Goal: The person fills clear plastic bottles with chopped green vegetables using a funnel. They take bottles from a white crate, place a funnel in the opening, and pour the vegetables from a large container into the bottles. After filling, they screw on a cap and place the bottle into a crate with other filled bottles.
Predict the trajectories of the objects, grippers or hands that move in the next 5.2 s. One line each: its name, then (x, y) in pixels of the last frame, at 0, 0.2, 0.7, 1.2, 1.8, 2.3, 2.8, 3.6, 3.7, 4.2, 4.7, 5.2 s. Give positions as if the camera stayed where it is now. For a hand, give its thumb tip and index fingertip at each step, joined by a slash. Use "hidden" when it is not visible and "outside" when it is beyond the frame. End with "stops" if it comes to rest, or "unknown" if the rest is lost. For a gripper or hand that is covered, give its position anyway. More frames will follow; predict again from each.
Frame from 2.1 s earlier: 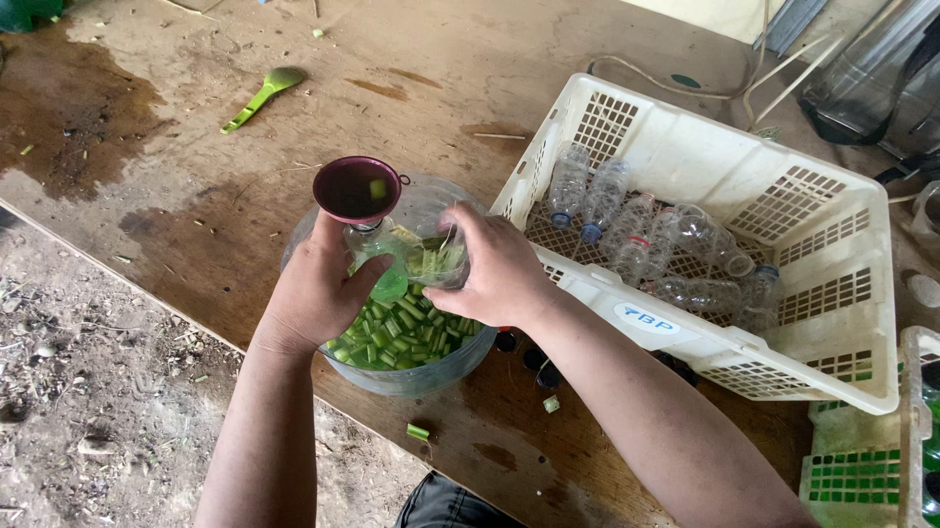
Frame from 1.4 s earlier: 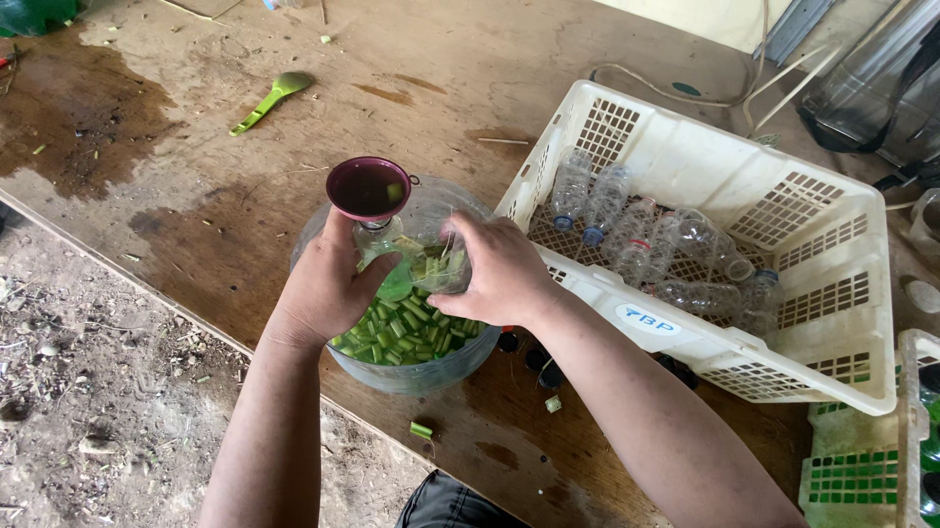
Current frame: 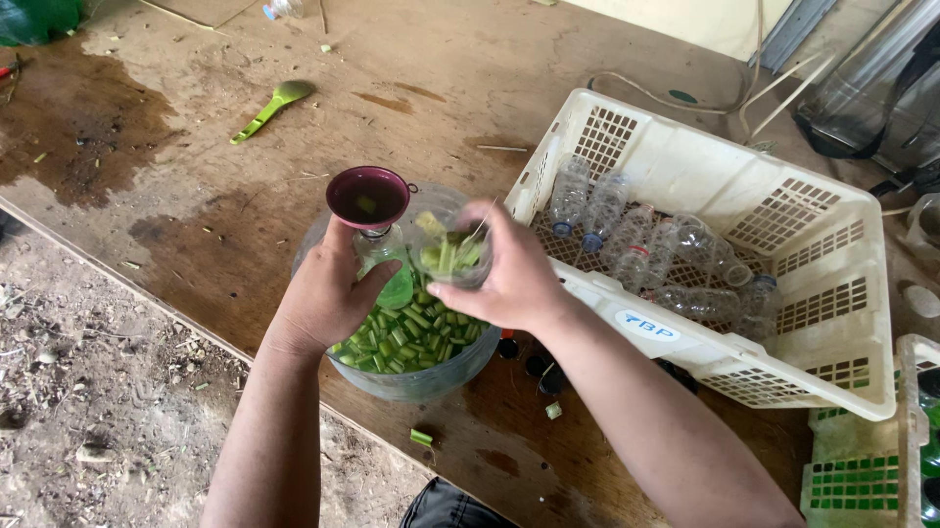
maroon funnel: (367, 198) (373, 200) (376, 206) (377, 206) (378, 206) (378, 208) (368, 200) (363, 188) (360, 186) (352, 183) (341, 190) (358, 195)
clear plastic bottle with green liquid: (386, 271) (389, 272) (388, 275) (387, 276) (388, 276) (387, 277) (383, 270) (389, 260) (388, 259) (390, 258) (376, 265) (366, 260)
clear plastic cup: (452, 246) (466, 201) (429, 162) (423, 161) (412, 163) (404, 161) (441, 261) (424, 317) (423, 316) (424, 317) (428, 316) (430, 300)
left hand: (396, 264)/(364, 187) (398, 267)/(371, 192) (400, 273)/(368, 190) (400, 274)/(371, 194) (400, 272)/(372, 198) (400, 272)/(373, 200) (391, 267)/(365, 189) (397, 258)/(367, 192) (394, 258)/(367, 192) (391, 258)/(366, 189) (381, 259)/(350, 191) (382, 259)/(346, 201)
right hand: (434, 288)/(458, 218) (445, 235)/(475, 166) (446, 180)/(432, 107) (457, 126)/(416, 102) (438, 124)/(419, 116) (429, 117)/(409, 110) (434, 297)/(440, 228) (447, 359)/(434, 291) (448, 359)/(432, 290) (449, 361)/(436, 294) (458, 353)/(437, 294) (455, 299)/(424, 262)

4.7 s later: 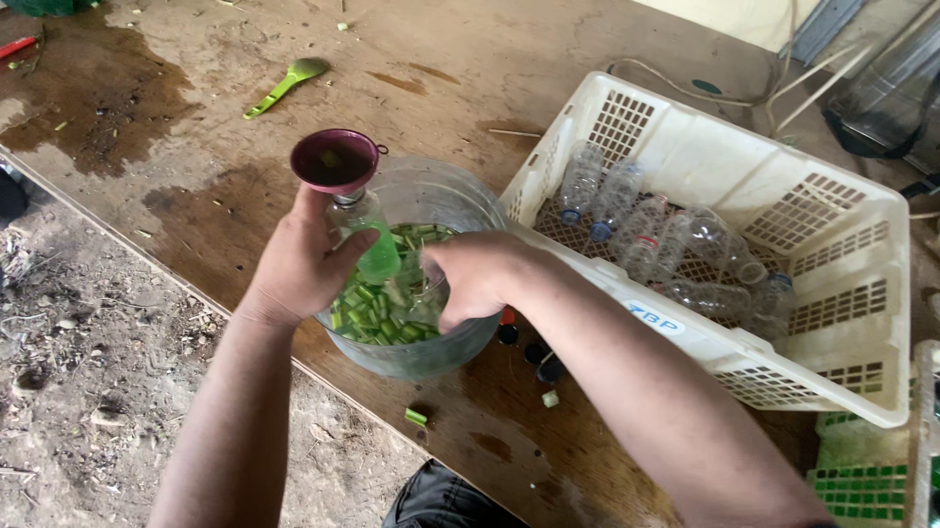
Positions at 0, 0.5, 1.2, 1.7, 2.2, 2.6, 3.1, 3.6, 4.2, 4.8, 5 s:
maroon funnel: (333, 161) (350, 168) (366, 169) (349, 171) (353, 173) (372, 185) (374, 188) (376, 188) (374, 186) (352, 168) (352, 168)
clear plastic cup: (420, 295) (433, 283) (429, 310) (425, 332) (470, 191) (432, 136) (416, 126) (396, 118) (392, 109) (431, 269) (427, 288)
left hand: (372, 234)/(342, 163) (373, 234)/(338, 173) (373, 233)/(338, 189) (367, 227)/(334, 184) (377, 235)/(345, 168) (388, 247)/(364, 179) (388, 251)/(364, 177) (388, 249)/(364, 178) (390, 249)/(363, 175) (384, 234)/(354, 162) (385, 234)/(359, 168)
right hand: (448, 333)/(431, 274) (451, 280)/(423, 242) (396, 265)/(413, 266) (449, 344)/(400, 307) (479, 227)/(468, 151) (467, 150)/(412, 57) (424, 81)/(390, 48) (402, 59)/(399, 43) (419, 52)/(400, 23) (444, 310)/(442, 238) (444, 337)/(440, 261)

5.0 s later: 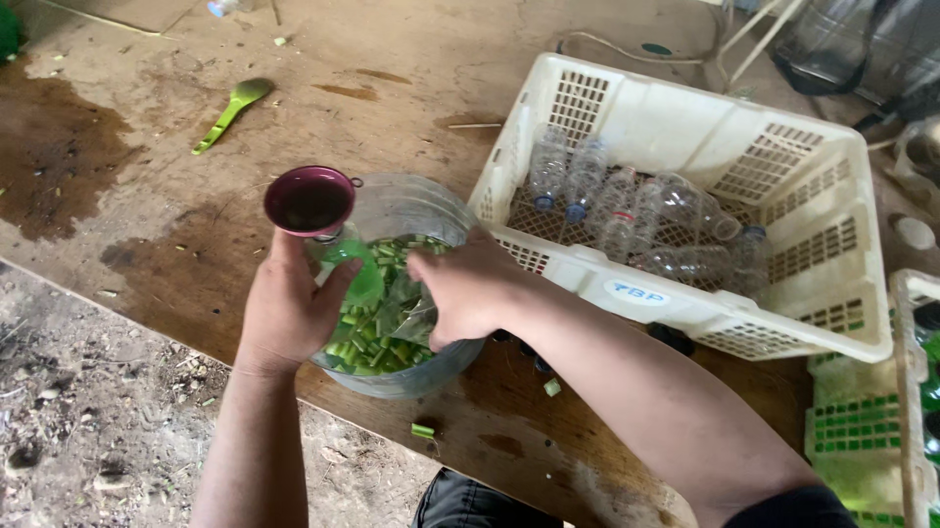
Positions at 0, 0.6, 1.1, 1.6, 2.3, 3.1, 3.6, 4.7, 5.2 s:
maroon funnel: (310, 201) (289, 196) (277, 190) (254, 158) (344, 203) (352, 190) (350, 191) (370, 221) (352, 215)
clear plastic bottle with green liquid: (350, 268) (344, 265) (326, 260) (327, 252) (379, 293) (381, 297) (381, 293) (389, 303) (374, 281)
clear plastic cup: (408, 305) (401, 331) (384, 334) (384, 334) hidden hidden hidden hidden hidden
left hand: (356, 263)/(317, 200) (340, 259)/(310, 207) (309, 252)/(301, 222) (320, 245)/(286, 181) (385, 282)/(351, 199) (396, 295)/(365, 235) (395, 293)/(365, 239) (400, 295)/(376, 221) (385, 279)/(348, 205)
right hand: (433, 356)/(416, 278) (442, 330)/(452, 305) (477, 394)/(478, 326) (536, 338)/(552, 289) (364, 264)/(396, 155) (337, 246)/(364, 133) (342, 244)/(359, 143) (360, 271)/(373, 182) (403, 234)/(409, 174)

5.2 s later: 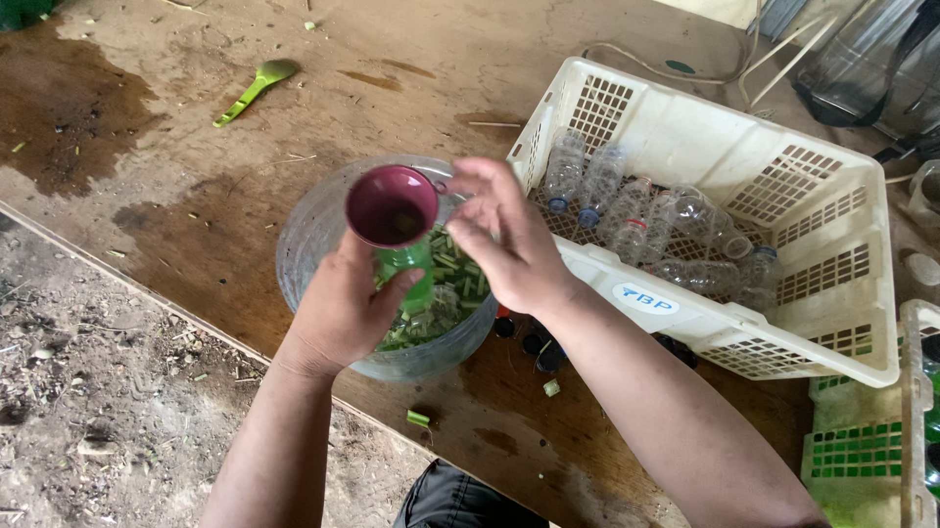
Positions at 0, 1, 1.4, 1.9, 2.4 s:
maroon funnel: (392, 207) (350, 201) (348, 192) (332, 193) (362, 203)
clear plastic bottle with green liquid: (407, 273) (347, 256) (343, 247) (342, 251) (367, 261)
clear plastic cup: hidden (451, 325) (436, 320) (430, 259) (433, 186)
left hand: (418, 272)/(390, 197) (362, 251)/(330, 205) (362, 251)/(326, 204) (358, 251)/(315, 196) (383, 262)/(350, 214)
right hand: (442, 229)/(452, 172) (438, 337)/(423, 291) (455, 317)/(412, 300) (447, 299)/(415, 232) (456, 210)/(455, 146)

